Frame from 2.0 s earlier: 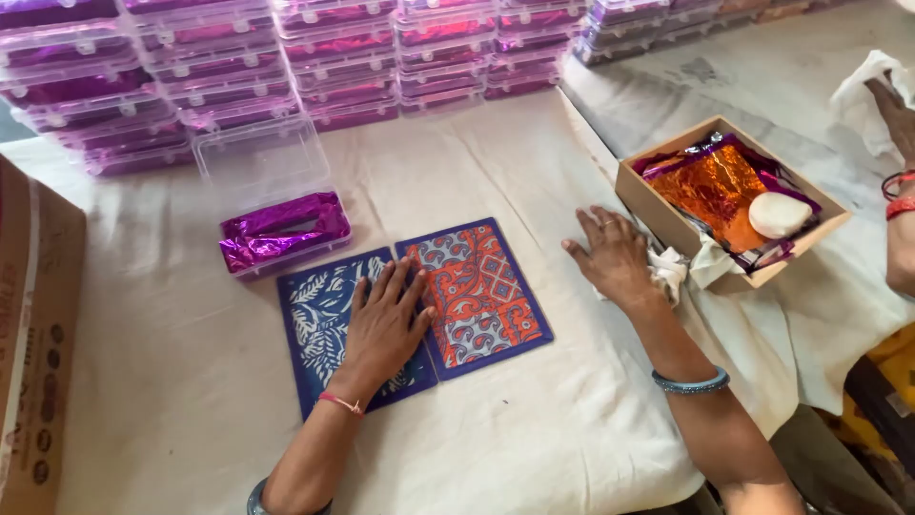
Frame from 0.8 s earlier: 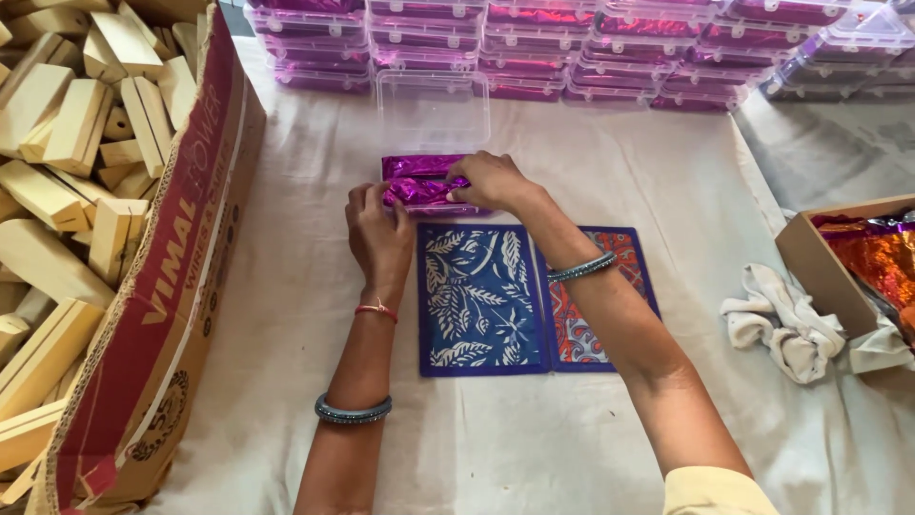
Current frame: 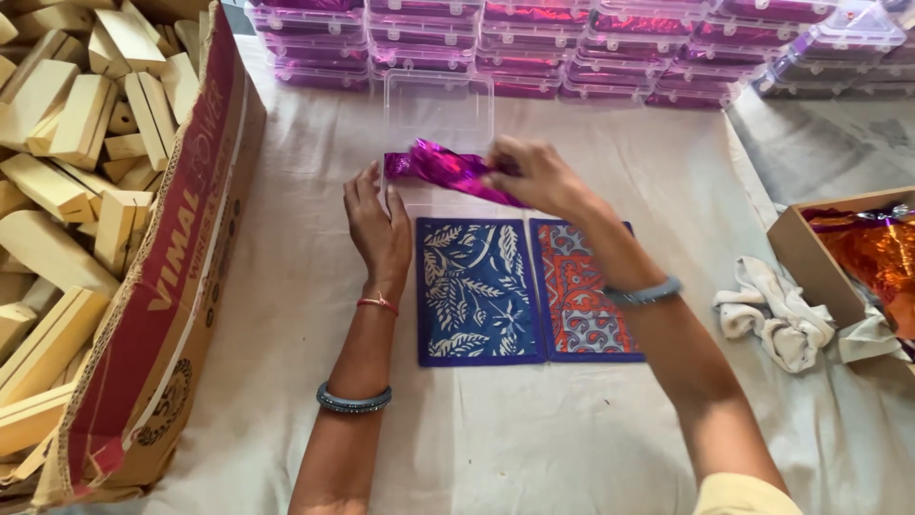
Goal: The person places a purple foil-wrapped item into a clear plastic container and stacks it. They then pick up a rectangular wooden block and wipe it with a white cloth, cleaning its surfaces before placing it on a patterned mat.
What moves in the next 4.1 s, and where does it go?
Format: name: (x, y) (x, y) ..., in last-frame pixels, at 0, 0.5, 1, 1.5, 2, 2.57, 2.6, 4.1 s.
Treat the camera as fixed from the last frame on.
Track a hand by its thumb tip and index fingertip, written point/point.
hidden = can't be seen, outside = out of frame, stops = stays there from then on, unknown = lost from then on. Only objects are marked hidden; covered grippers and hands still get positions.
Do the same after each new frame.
purple foil-wrapped bar: (460, 172) (563, 264) (567, 279) (578, 283) (574, 281) (573, 277) (574, 277) (563, 288)
left hand: (392, 189)/(377, 164) (543, 297)/(547, 242) (533, 279)/(535, 275) (530, 277)/(536, 271) (527, 280)/(538, 271) (527, 285)/(534, 275) (526, 285)/(534, 274) (536, 293)/(540, 274)
right hand: (486, 183)/(491, 165) (586, 280)/(595, 271) (593, 290)/(600, 282) (602, 318)/(615, 295) (602, 302)/(608, 293) (593, 296)/(594, 258) (593, 297)/(592, 259) (590, 311)/(585, 277)

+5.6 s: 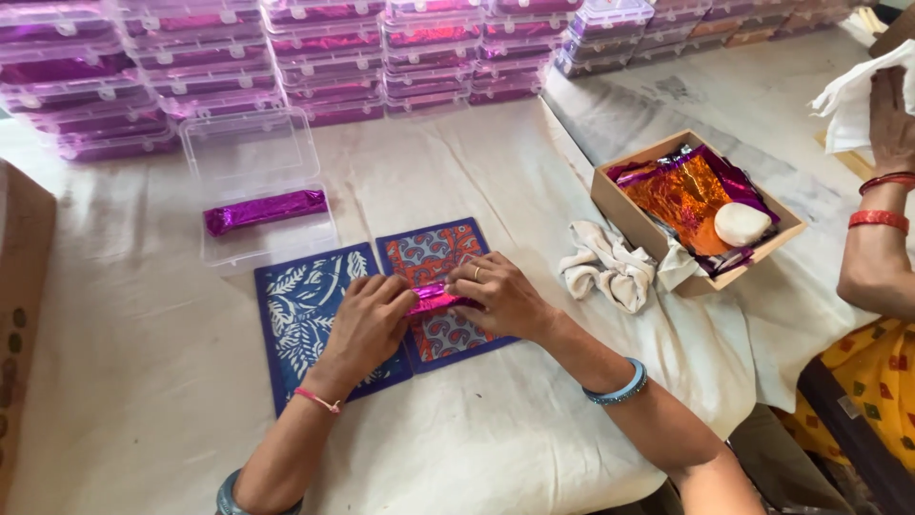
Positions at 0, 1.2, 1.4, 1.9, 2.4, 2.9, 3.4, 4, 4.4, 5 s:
left hand: (406, 317)/(413, 298) (412, 317)/(400, 300) (410, 314)/(399, 304) (407, 327)/(394, 311) (401, 297)/(400, 297) (402, 295)/(402, 287) (406, 285)/(409, 286) (397, 284)/(402, 286) stops
right hand: (454, 308)/(454, 293) (455, 316)/(446, 284) (458, 314)/(450, 283) (464, 310)/(452, 281) (469, 280)/(459, 263) (476, 267)/(465, 262) (480, 262)/(471, 258) (477, 268)/(466, 260) stops

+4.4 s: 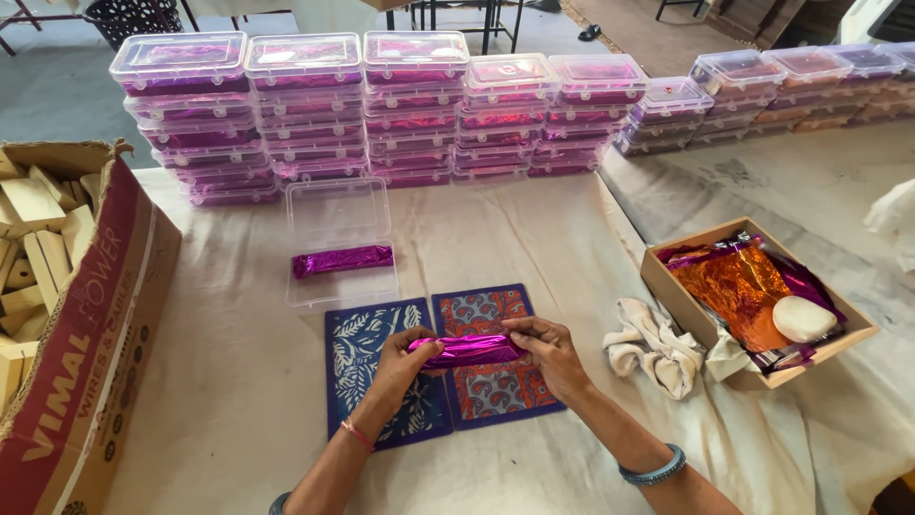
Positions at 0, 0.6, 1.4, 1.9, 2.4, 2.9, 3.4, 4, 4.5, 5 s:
left hand: (439, 342)/(442, 344) (439, 342)/(443, 344) (440, 343)/(443, 342) (441, 342)/(445, 344) (442, 344)/(446, 345) (443, 342)/(446, 345) (435, 334)/(441, 335) (423, 321)/(427, 323) (456, 359)/(449, 338) (456, 365)/(444, 341)
right hand: (515, 336)/(505, 324) (515, 335)/(505, 325) (518, 337)/(505, 327) (518, 334)/(506, 325) (520, 337)/(505, 328) (520, 335)/(505, 328) (517, 333)/(511, 319) (488, 357)/(482, 329) stops

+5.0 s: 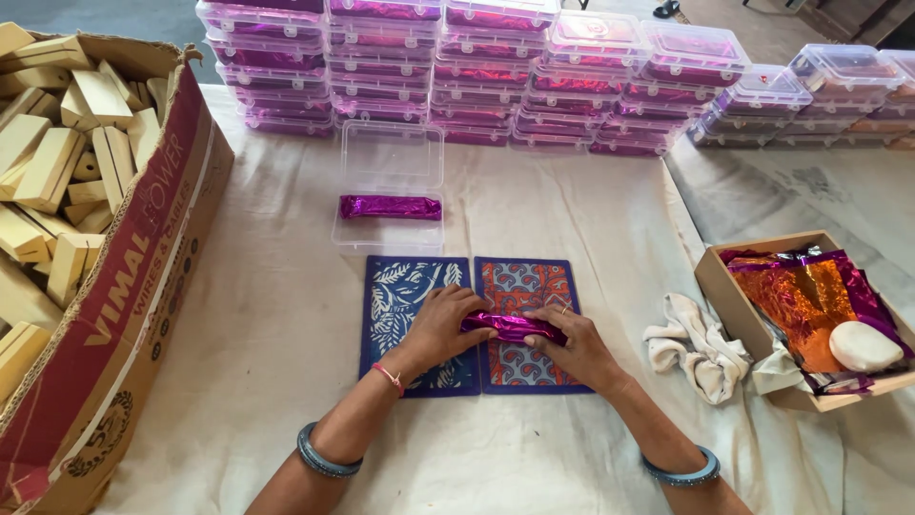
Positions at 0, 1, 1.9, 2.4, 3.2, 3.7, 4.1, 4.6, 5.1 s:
purple foil-wrapped bar: (512, 328) (511, 308) (391, 230) stops
left hand: (494, 337)/(485, 311) (405, 247)/(406, 255) (385, 234)/(374, 208) (379, 228)/(374, 225) (359, 229)/(362, 227) (355, 232)/(361, 234) (368, 225)/(363, 225) (375, 245)/(369, 237) (404, 252)/(391, 224)
right hand: (526, 340)/(525, 311) (535, 319)/(531, 302) (412, 229)/(412, 222) (407, 231)/(412, 219) (413, 239)/(404, 219) (412, 242)/(412, 227) (412, 242)/(413, 227) (416, 246)/(422, 236) (519, 283)/(520, 258)

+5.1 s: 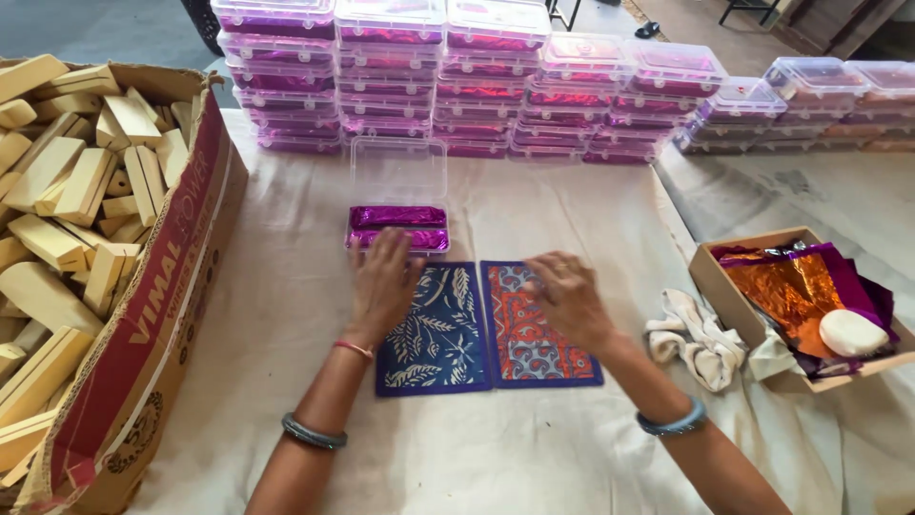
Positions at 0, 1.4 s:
left hand: (418, 259)/(405, 233) (518, 344)/(518, 309)
right hand: (529, 285)/(529, 262) (685, 328)/(673, 302)

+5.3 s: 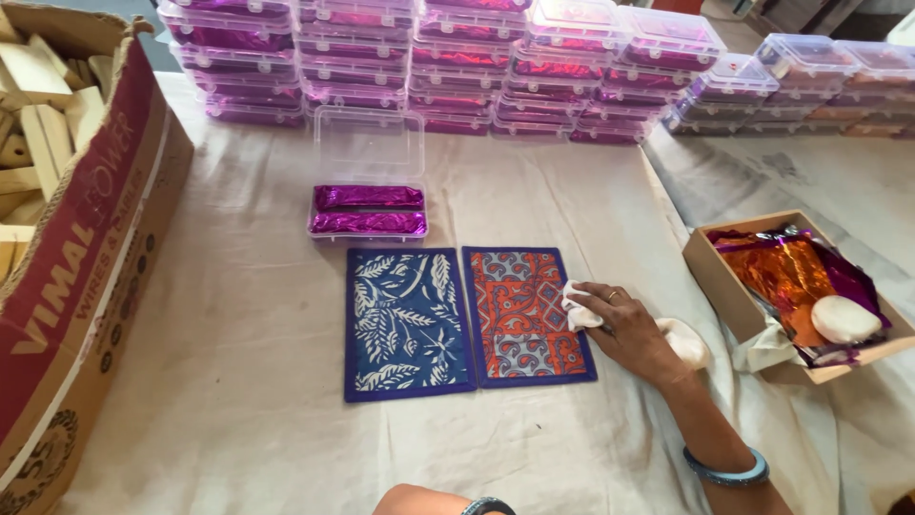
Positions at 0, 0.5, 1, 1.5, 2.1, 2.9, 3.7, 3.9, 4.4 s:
purple foil-wrapped bar: (369, 223) (369, 223) (369, 223) (369, 223) (369, 223) (369, 223) (388, 233) (457, 265) (500, 311)
clear hinged plastic container: (369, 200) (369, 200) (369, 200) (369, 200) (369, 200) (369, 200) (385, 209) (453, 239) (497, 284)
white cloth: (636, 326) (674, 339) (677, 331) (677, 331) (630, 303) (648, 324) (685, 344) stops
left hand: outside outside/(680, 507) (510, 402)/(511, 345) (504, 408)/(506, 352) (505, 408)/(506, 355) (459, 346)/(462, 309) (325, 221)/(325, 232) (392, 258)/(389, 273) (461, 309)/(438, 299)
right hand: (585, 325)/(570, 293) (646, 337)/(645, 304) (571, 321)/(571, 279) (510, 308)/(508, 273) (617, 311)/(621, 280) (632, 342)/(622, 315) (446, 218)/(447, 219) (513, 247)/(512, 242) (559, 244)/(562, 232)

